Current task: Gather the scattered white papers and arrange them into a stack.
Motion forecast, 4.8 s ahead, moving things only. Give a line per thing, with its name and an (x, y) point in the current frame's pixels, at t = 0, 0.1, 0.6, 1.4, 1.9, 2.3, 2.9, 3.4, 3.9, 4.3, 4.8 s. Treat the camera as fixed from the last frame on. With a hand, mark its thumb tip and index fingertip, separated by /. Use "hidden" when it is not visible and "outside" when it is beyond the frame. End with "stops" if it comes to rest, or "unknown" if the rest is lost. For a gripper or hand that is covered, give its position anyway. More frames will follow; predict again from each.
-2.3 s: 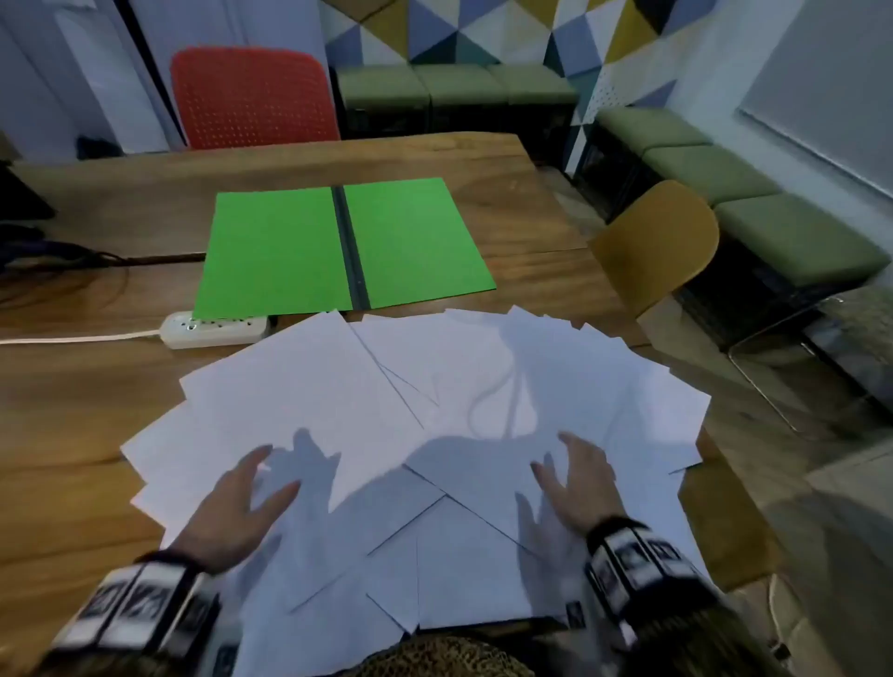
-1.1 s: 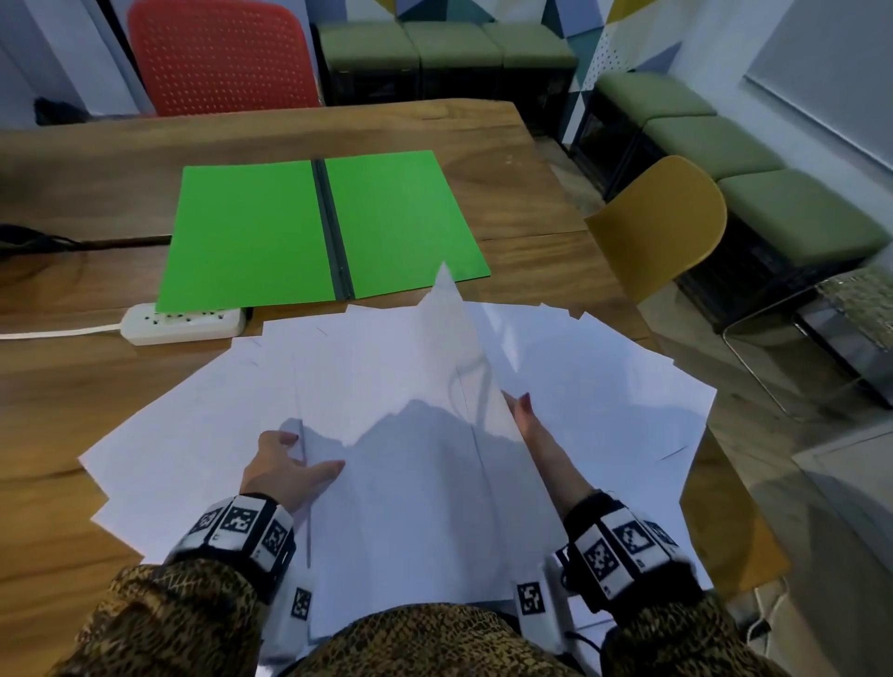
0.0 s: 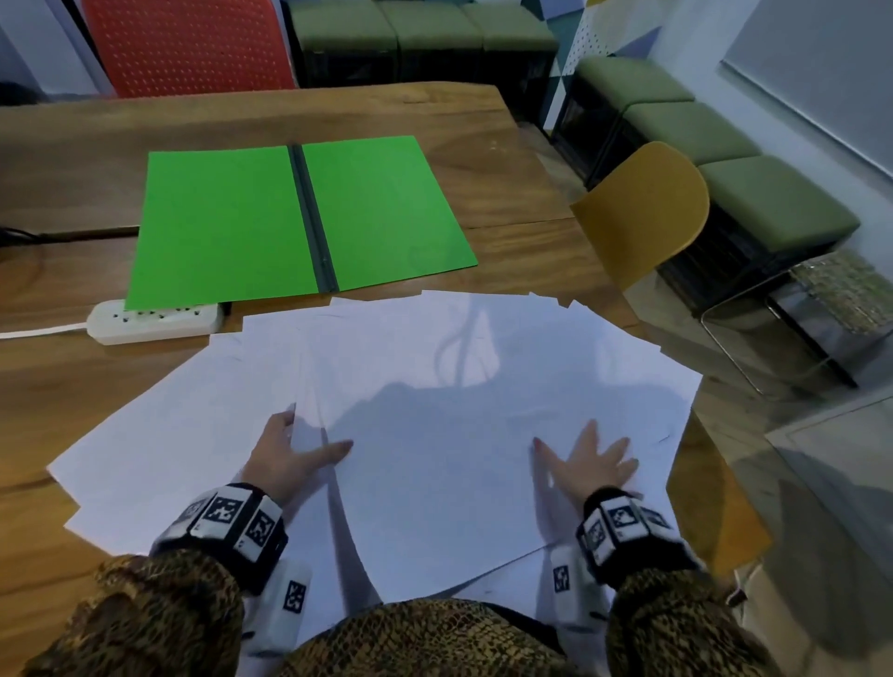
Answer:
white paper sheets: (426, 447) (417, 448) (437, 452) (420, 430) (433, 434) (439, 436) (431, 440) (430, 419) (420, 440) stops
left hand: (347, 436)/(322, 417) (343, 454)/(324, 416) (333, 456)/(332, 421) (319, 448)/(319, 418) (317, 442)/(324, 413) (367, 421)/(371, 395) (352, 429)/(332, 397) (258, 461)/(171, 474) (253, 484)/(184, 456) (278, 468)/(270, 455) (310, 429)/(283, 432)
right hand: (536, 440)/(594, 422) (498, 449)/(547, 409) (614, 496)/(643, 488) (559, 393)/(601, 394) (570, 391)/(567, 390) (521, 415)/(517, 409) (500, 435)/(501, 417) (527, 431)/(526, 421) (523, 433)/(531, 431) (519, 452)/(520, 436) (515, 465)/(505, 443)

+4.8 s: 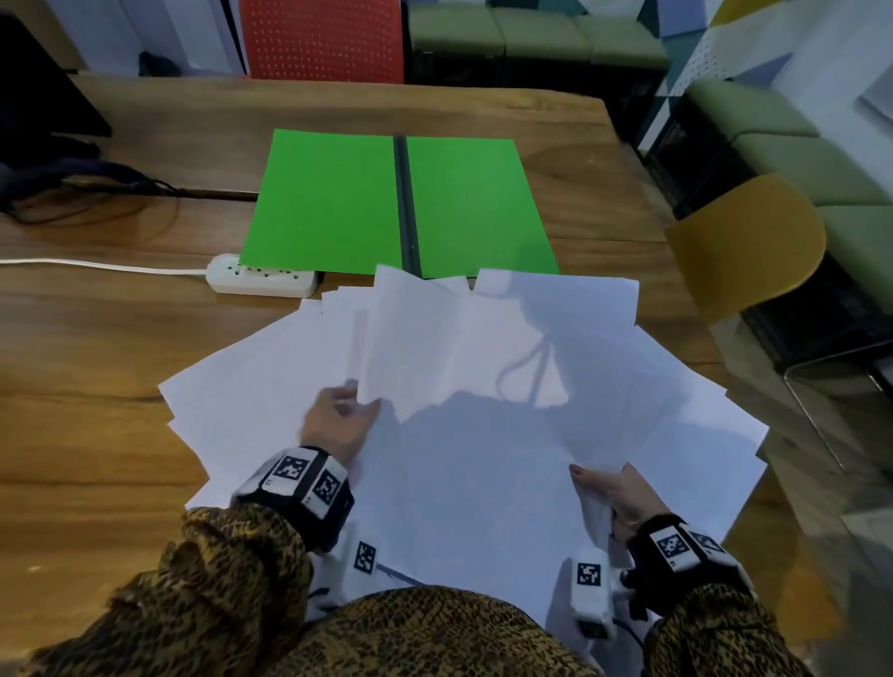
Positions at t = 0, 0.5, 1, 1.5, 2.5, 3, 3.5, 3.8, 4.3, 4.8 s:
white paper sheets: (474, 436) (474, 434) (478, 432) (482, 433) (478, 427) (484, 419) (470, 441) (477, 432) (461, 435) (476, 447)
left hand: (381, 400)/(354, 398) (371, 414)/(319, 396) (415, 417)/(410, 392) (357, 387)/(325, 371) (413, 379)/(408, 384) (374, 377)/(385, 392) (402, 402)/(404, 399) (386, 373)/(397, 380) (426, 417)/(415, 404) (401, 414)/(386, 404)
right hand: (573, 476)/(561, 454) (572, 483)/(553, 457) (544, 439)/(544, 419) (567, 448)/(564, 431) (546, 449)/(554, 447) (604, 366)/(593, 361) (587, 372)/(584, 383) (600, 354)/(589, 363) (567, 372)/(572, 388) (667, 502)/(739, 501)

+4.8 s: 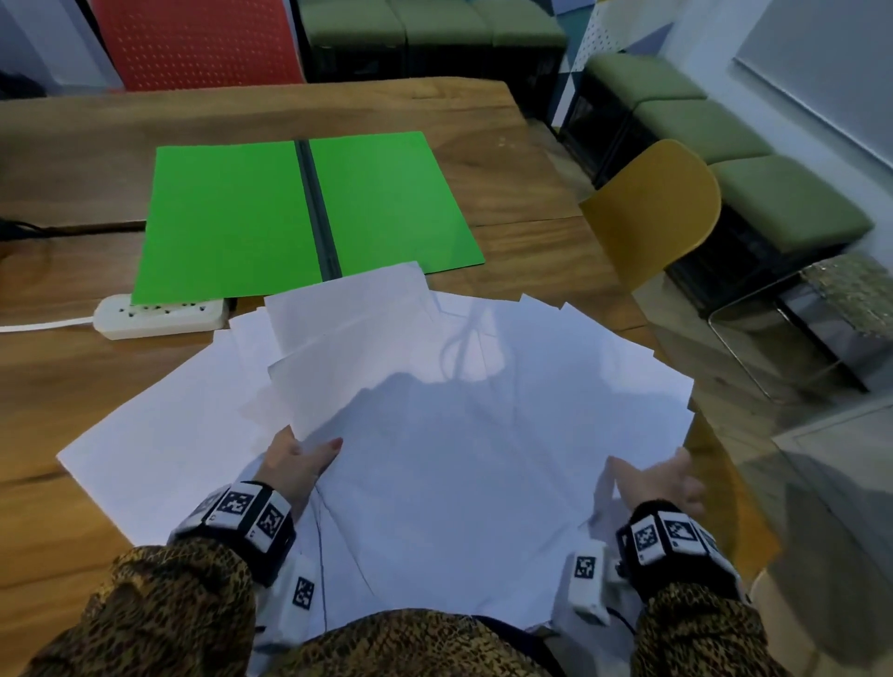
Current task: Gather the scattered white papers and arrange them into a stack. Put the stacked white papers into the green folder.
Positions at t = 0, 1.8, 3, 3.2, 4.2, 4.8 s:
white paper sheets: (426, 454) (383, 439) (413, 428) (434, 421) (445, 430) (425, 435)
left hand: (342, 435)/(326, 427) (286, 376)/(329, 407) (355, 426)/(344, 420) (273, 427)/(240, 417) (326, 392)/(310, 392) (200, 304)/(188, 324)
right hand: (615, 469)/(678, 454) (497, 389)/(486, 371) (471, 427)/(489, 416) (495, 421)/(513, 416) (523, 429)/(543, 426) (528, 430)/(535, 425)

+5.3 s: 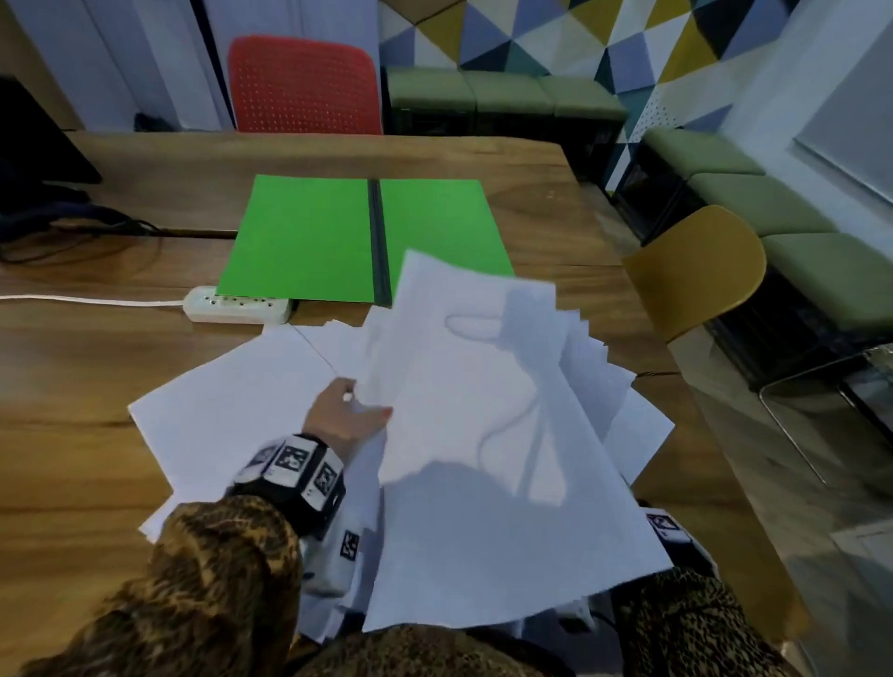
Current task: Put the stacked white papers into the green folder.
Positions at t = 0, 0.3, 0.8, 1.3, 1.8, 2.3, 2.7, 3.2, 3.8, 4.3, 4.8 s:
white paper sheets: (481, 454) (488, 461) (456, 462) (444, 457) (452, 447) (443, 392) (470, 463) (465, 464) (461, 402) (426, 417) (398, 435)
left hand: (388, 406)/(369, 399) (400, 454)/(389, 456) (288, 429)/(230, 414) (299, 443)/(252, 453) (285, 410)/(259, 416) (308, 274)/(307, 259) (384, 431)/(374, 407) (354, 398)/(355, 399) (403, 395)/(392, 391) (384, 446)/(375, 451) (342, 436)/(334, 487)

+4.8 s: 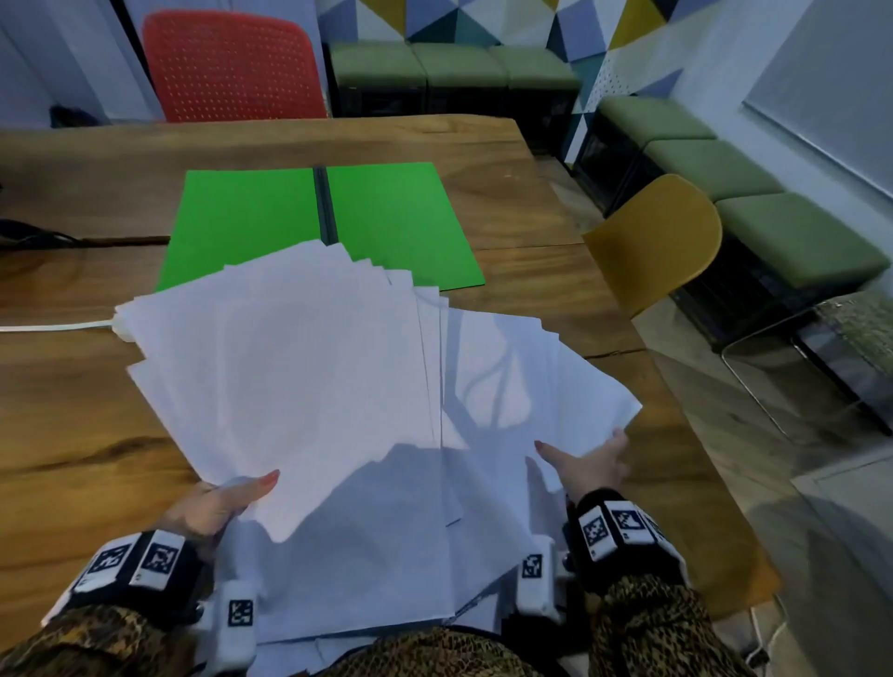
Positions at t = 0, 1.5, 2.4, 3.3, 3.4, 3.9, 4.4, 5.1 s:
white paper sheets: (363, 447) (335, 469) (328, 444) (383, 367) (348, 402) (354, 463) (348, 442) (405, 319)
left hand: (300, 457)/(297, 510) (298, 470)/(304, 493) (276, 490)/(291, 517) (265, 536)/(269, 522) (255, 502)/(296, 500) (288, 466)/(305, 462) (283, 483)/(285, 463) (329, 364)/(319, 362)
right hand: (541, 448)/(616, 432) (407, 464)/(428, 444) (459, 424)/(449, 429) (491, 327)/(480, 308) (447, 368)/(436, 354) (448, 420)/(455, 410) (459, 397)/(506, 396) (493, 345)/(509, 318)

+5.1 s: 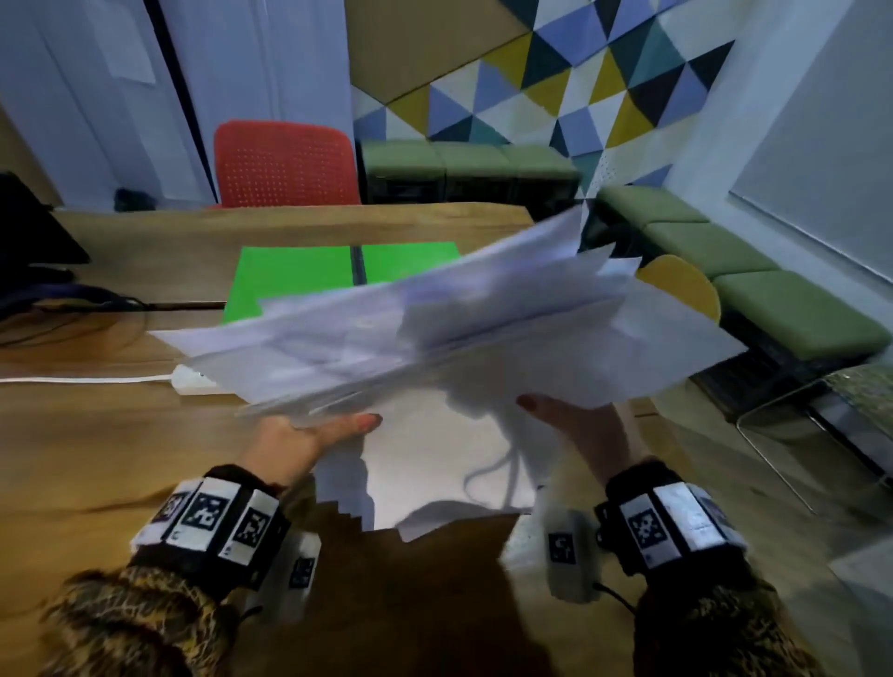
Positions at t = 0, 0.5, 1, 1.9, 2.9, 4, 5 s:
white paper sheets: (446, 377) (452, 386) (456, 315) (463, 387) (471, 400) (467, 391) (448, 355)
left hand: (386, 413)/(370, 413) (401, 395)/(383, 332) (373, 342)/(356, 297) (377, 357)/(268, 272) (397, 352)/(352, 280) (380, 353)/(367, 267) (376, 381)/(369, 386)
right hand: (521, 402)/(536, 378) (551, 368)/(560, 336) (569, 359)/(602, 311) (546, 376)/(668, 303) (545, 377)/(625, 298) (554, 364)/(567, 292) (523, 433)/(598, 375)

